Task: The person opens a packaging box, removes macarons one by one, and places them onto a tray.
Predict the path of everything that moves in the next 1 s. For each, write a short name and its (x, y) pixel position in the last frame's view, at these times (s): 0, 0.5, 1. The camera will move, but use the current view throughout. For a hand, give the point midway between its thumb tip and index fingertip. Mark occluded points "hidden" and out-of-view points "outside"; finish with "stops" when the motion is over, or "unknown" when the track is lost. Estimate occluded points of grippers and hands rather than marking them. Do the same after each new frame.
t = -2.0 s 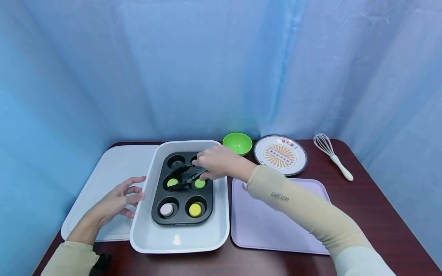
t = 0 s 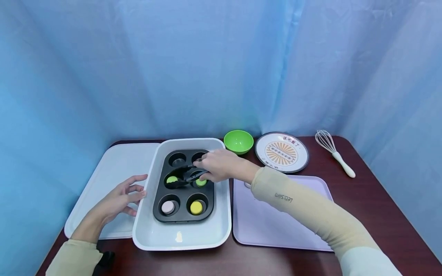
black and steel tongs: (192, 173) (196, 170) (212, 160)
green macaron: (172, 180) (172, 177) (181, 165)
right hand: (201, 172) (204, 169) (223, 160)

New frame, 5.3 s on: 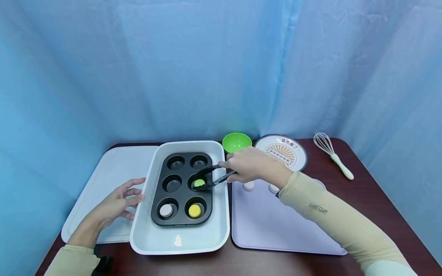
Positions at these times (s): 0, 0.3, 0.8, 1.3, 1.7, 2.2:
black and steel tongs: (215, 176) (212, 176) (211, 176) (213, 176) (219, 170) (236, 172)
green macaron: (199, 184) (199, 184) (199, 184) (198, 182) (198, 175) (207, 174)
right hand: (227, 174) (224, 176) (223, 177) (224, 175) (229, 171) (247, 174)

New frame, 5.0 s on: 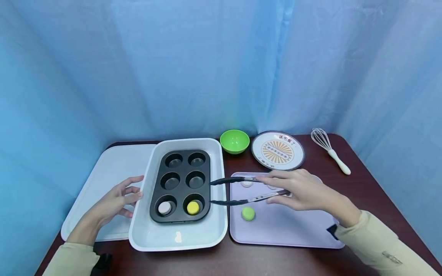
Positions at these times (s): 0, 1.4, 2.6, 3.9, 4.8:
black and steel tongs: (251, 189) (186, 200) (185, 200) (201, 181) (286, 178)
pale pink macaron: (164, 208) (164, 208) (164, 208) (171, 190) (245, 178)
right hand: (265, 190) (195, 196) (194, 196) (216, 179) (300, 179)

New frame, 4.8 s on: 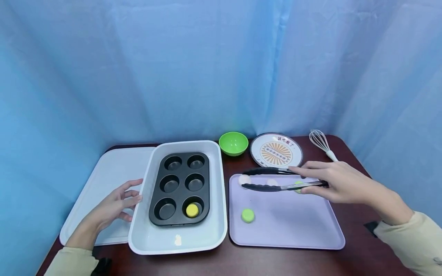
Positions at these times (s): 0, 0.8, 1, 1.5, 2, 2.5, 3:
black and steel tongs: (285, 179) (311, 207) (312, 209) (314, 213) (313, 212) (295, 194) (239, 187)
pale pink macaron: (244, 180) (274, 207) (275, 210) stops
right hand: (299, 180) (323, 207) (324, 210) (326, 212) (325, 213) (307, 195) (255, 185)

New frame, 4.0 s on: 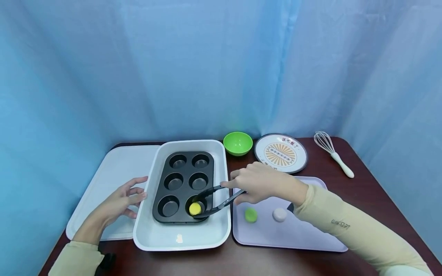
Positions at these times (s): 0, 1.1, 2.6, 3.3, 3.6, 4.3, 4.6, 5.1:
black and steel tongs: (218, 198) (212, 196) (234, 181) (304, 184) (322, 195) (340, 212) stops
yellow macaron: (195, 209) (194, 207) (202, 186) (266, 185) (285, 197) (303, 215) stops
right hand: (231, 195) (225, 192) (252, 179) (318, 185) (335, 195) (354, 208) stops

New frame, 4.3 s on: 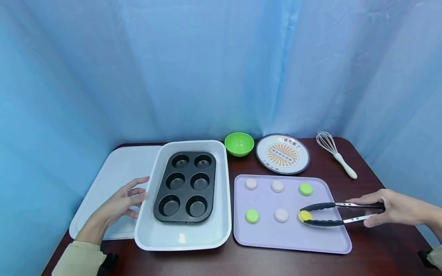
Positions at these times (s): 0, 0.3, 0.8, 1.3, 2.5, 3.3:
black and steel tongs: (343, 213) (343, 214) (343, 216) (345, 199) (364, 184) (363, 187)
right hand: (357, 209) (357, 210) (357, 211) (357, 196) (371, 183) (369, 187)

